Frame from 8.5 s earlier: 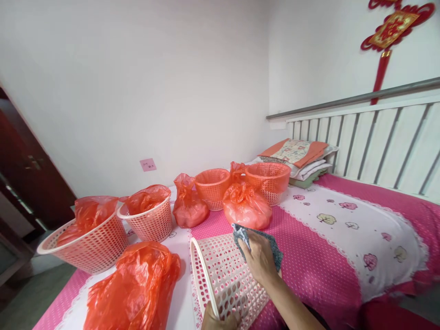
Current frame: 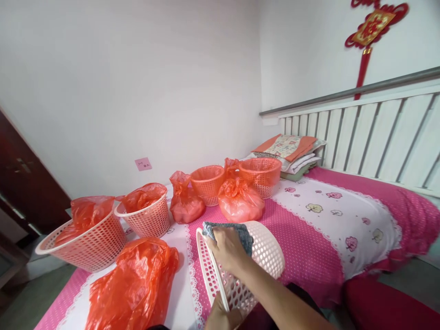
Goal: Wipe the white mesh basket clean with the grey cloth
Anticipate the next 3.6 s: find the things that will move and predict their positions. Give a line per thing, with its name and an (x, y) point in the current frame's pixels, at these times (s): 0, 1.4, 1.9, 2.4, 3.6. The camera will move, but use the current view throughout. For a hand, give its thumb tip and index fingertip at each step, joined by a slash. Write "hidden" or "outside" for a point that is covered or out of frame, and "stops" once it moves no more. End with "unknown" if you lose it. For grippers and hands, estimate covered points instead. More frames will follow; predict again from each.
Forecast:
white mesh basket: hidden (230, 257) (220, 250) (210, 269) (199, 266)
grey cloth: (234, 237) (270, 261) (279, 254) (292, 245) (251, 262)
right hand: (207, 236)/(209, 242) (276, 245)/(264, 246) unknown

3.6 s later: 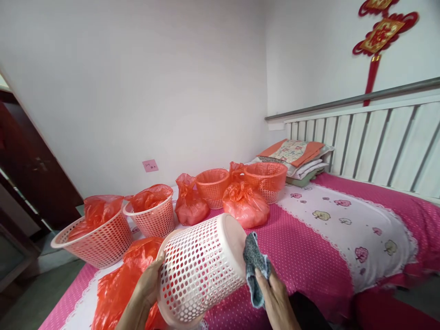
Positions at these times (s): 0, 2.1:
white mesh basket: (203, 268) (211, 248)
grey cloth: (255, 266) (267, 260)
left hand: (171, 254)/(174, 255) (216, 277)/(226, 282)

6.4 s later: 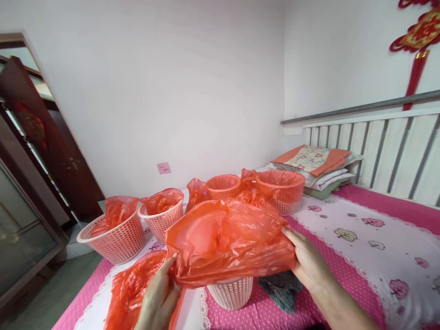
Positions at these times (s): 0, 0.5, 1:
red plastic bag: (229, 241) (225, 248) (228, 269)
left hand: (179, 256)/(182, 248) (182, 263)/(179, 266) (190, 278)/(187, 273)

